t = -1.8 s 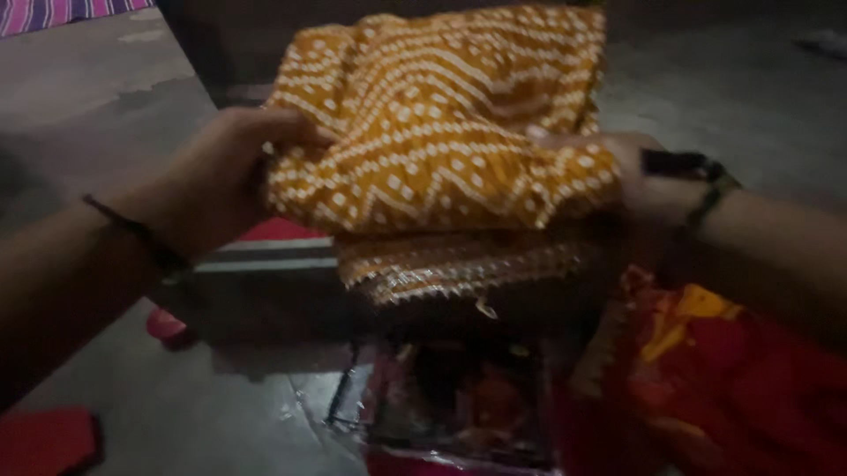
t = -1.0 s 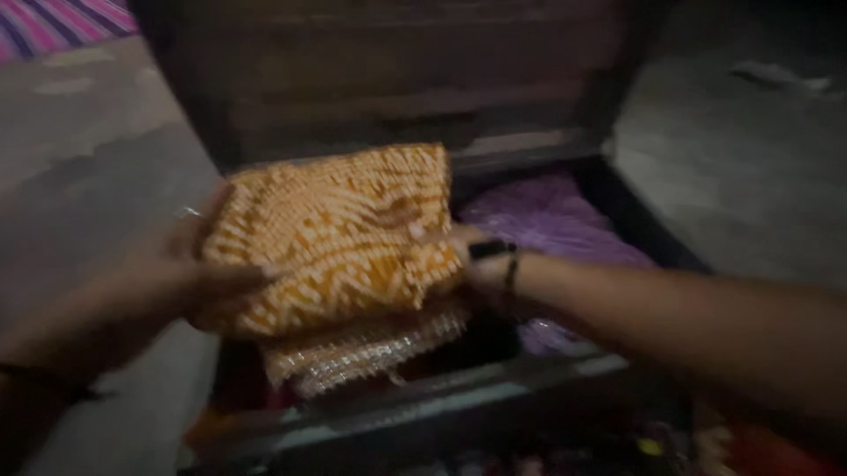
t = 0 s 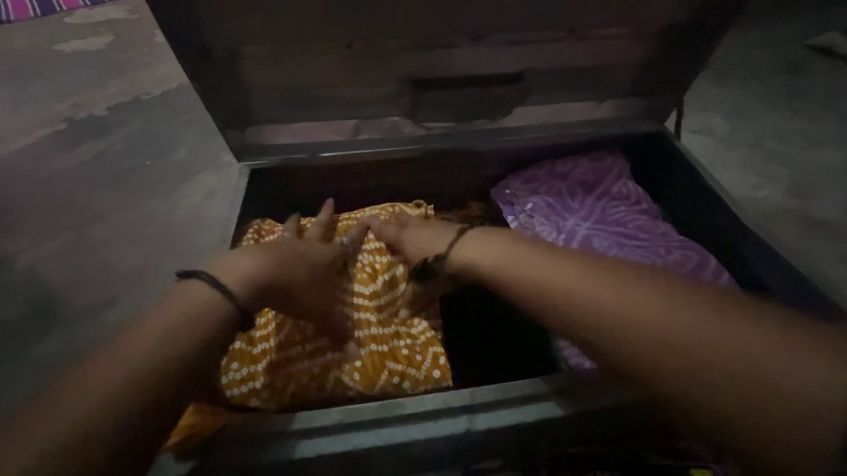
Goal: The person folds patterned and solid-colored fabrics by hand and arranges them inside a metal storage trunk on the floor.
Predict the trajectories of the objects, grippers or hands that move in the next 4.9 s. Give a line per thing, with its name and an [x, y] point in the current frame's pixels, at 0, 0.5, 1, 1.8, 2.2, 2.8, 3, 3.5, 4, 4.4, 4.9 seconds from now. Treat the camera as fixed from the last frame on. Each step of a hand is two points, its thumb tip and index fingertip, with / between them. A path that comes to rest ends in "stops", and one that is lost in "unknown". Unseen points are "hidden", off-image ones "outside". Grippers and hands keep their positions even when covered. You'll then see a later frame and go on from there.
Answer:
mustard-yellow cloth with white dot pattern: [341, 311] [358, 299] [346, 309] [349, 313] [343, 313] [362, 306] [365, 304] [426, 346] stops
left hand: [350, 356]/[363, 217] [358, 365]/[369, 261] [356, 362]/[346, 240] [305, 382]/[320, 335] [312, 362]/[318, 272] [354, 390]/[352, 363] [356, 385]/[346, 357] [384, 319]/[367, 201] [772, 380]/[689, 240] outside outside
right hand: [406, 313]/[361, 217] [396, 295]/[372, 249] [399, 289]/[375, 240] [373, 366]/[342, 300] [390, 356]/[366, 266] [409, 346]/[394, 288] [406, 358]/[395, 289] [459, 348]/[453, 258] outside/[781, 375] outside outside

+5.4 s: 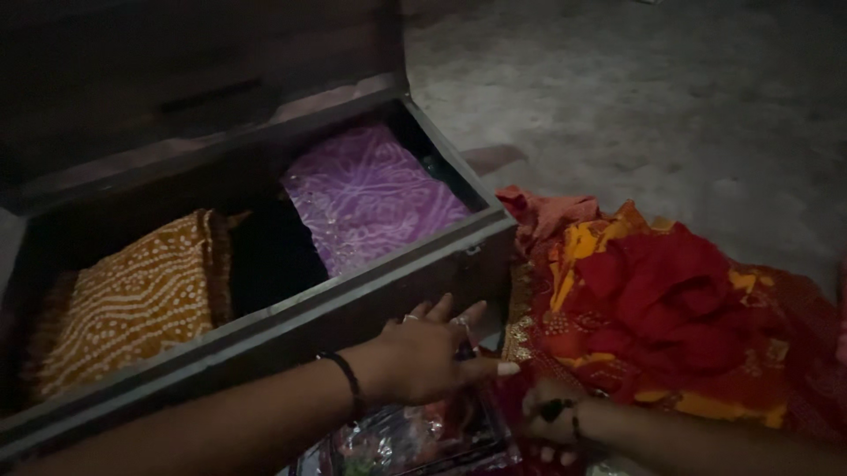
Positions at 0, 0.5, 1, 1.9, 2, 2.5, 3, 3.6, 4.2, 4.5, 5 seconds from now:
magenta blouse: [523, 430] [515, 416] [425, 334] [615, 166] [627, 165] [652, 260] [713, 299] [682, 448] hidden hidden hidden
left hand: [509, 372]/[473, 323] [485, 396]/[462, 305] [465, 239]/[472, 250] outside outside outside [521, 173]/[527, 135] [481, 262]/[404, 238] unknown
right hand: [523, 433]/[528, 428] [508, 371]/[524, 386] [509, 140]/[511, 158] [840, 86]/[828, 49] [846, 110]/outside [706, 103]/[691, 77] [645, 185]/[609, 183] [560, 171]/[508, 166] unknown

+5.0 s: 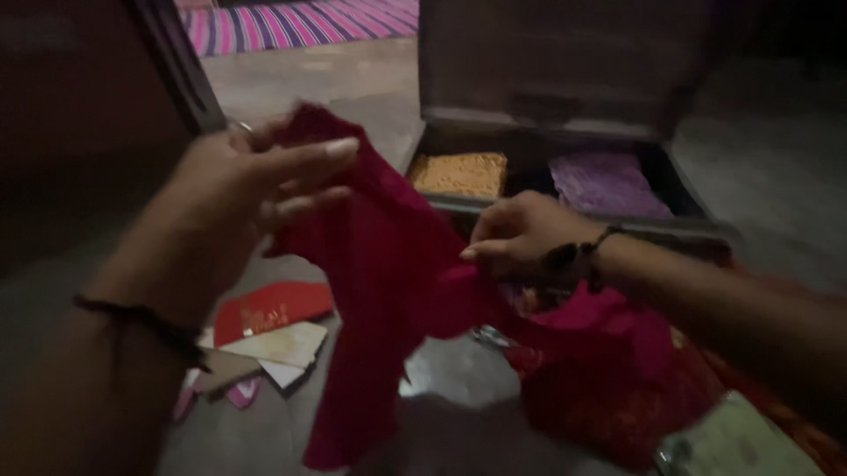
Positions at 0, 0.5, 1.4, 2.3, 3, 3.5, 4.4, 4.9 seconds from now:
magenta blouse: [417, 284] [390, 262] [431, 324] [431, 380] [450, 380] [441, 359] [364, 431] [394, 431]
left hand: [333, 157]/[338, 150] [185, 101]/[216, 102] [292, 188]/[299, 195] outside [365, 323]/[362, 323] [454, 398]/[454, 386] [216, 390]/[204, 392] [388, 412]/[374, 383]
right hand: [467, 256]/[476, 256] [513, 370]/[496, 301] [636, 331]/[650, 329] [443, 450]/[429, 446] [404, 369]/[385, 347] [394, 346]/[380, 340] [406, 449]/[400, 438] [502, 401]/[511, 379]

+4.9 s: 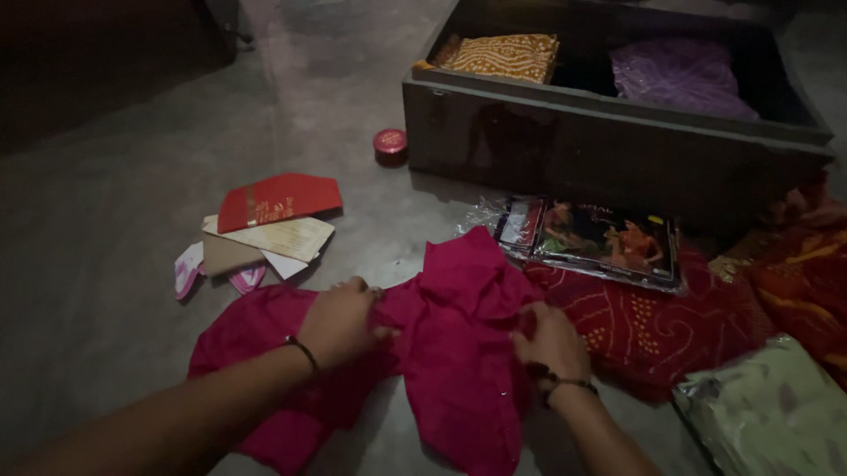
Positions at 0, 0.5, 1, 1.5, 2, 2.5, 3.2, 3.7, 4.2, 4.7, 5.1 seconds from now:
magenta blouse: [390, 350] [392, 351] [380, 346] [362, 336] [358, 306] [320, 310] [395, 356] [390, 361] [392, 347] [367, 355] [389, 336]
left hand: [385, 330]/[374, 299] [381, 346]/[387, 323] [290, 309]/[297, 299] [430, 324]/[429, 283] [381, 152]/[396, 171] [282, 123]/[304, 140] [272, 303]/[263, 313] [306, 332]/[305, 327] [398, 296]/[394, 310] [286, 288]/[280, 297] [259, 366]/[256, 363]
right hand: [513, 336]/[526, 314] [513, 354]/[545, 309] [468, 432]/[493, 394] [455, 324]/[465, 297] [365, 355]/[379, 339] [373, 346]/[391, 337] [459, 456]/[466, 452] [396, 445]/[385, 425] [398, 323]/[418, 271] [449, 294]/[444, 279] [522, 230]/[524, 221]

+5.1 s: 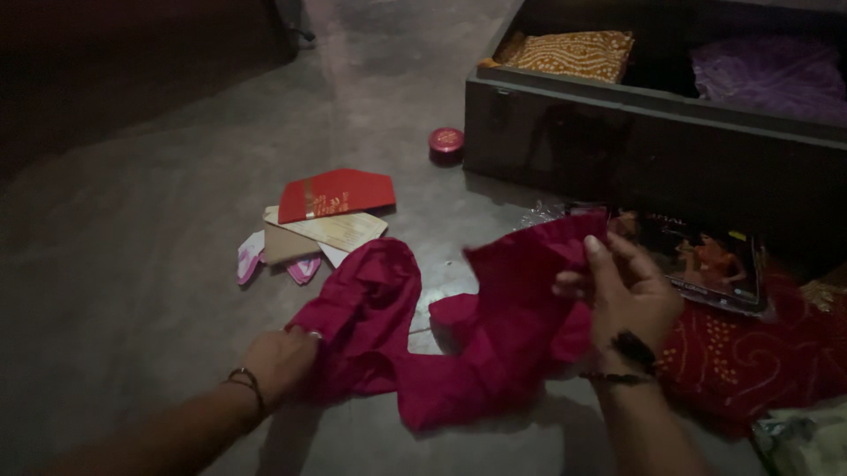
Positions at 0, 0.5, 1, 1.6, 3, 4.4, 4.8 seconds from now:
magenta blouse: [437, 344] [418, 356] [443, 355] [456, 353] [446, 371] [455, 367] [448, 367]
left hand: [305, 361]/[301, 357] [294, 309]/[287, 310] [409, 303]/[398, 288] [431, 349]/[440, 343] [363, 426]/[367, 416] [447, 357]/[448, 343] [434, 349]/[423, 327]
right hand: [589, 245]/[591, 236] [508, 288]/[509, 274] [417, 344]/[413, 329] [455, 362]/[454, 347] [507, 431]/[512, 415] [462, 340]/[458, 337] [461, 346]/[449, 338]

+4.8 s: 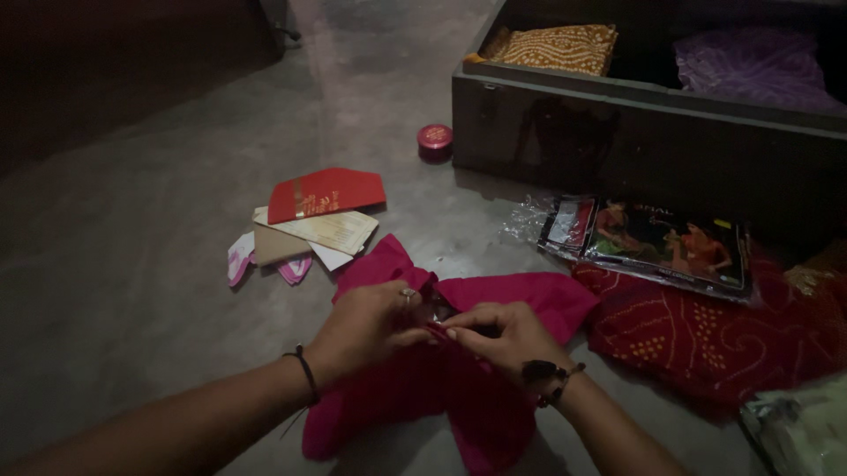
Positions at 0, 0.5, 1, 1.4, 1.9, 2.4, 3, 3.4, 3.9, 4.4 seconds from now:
magenta blouse: [443, 357] [438, 356] [435, 348] [444, 340] [425, 288] [428, 234] [409, 240] [410, 322] [442, 286] [442, 240]
left hand: [429, 339]/[417, 318] [415, 325]/[404, 314] [415, 305]/[411, 280] [344, 450]/[337, 447] [272, 257]/[274, 261] [238, 195]/[235, 168] [220, 148]/[245, 185] [362, 206]/[392, 169] [411, 194]/[441, 170] [350, 167]/[340, 169]
right hand: [456, 336]/[444, 329] [450, 334]/[442, 326] [473, 305]/[458, 278] [480, 463]/[472, 453] [581, 267]/[591, 245] [669, 147]/[642, 153] [618, 240]/[603, 208] [483, 219]/[471, 201] [476, 195]/[466, 181] [548, 148]/[545, 136]

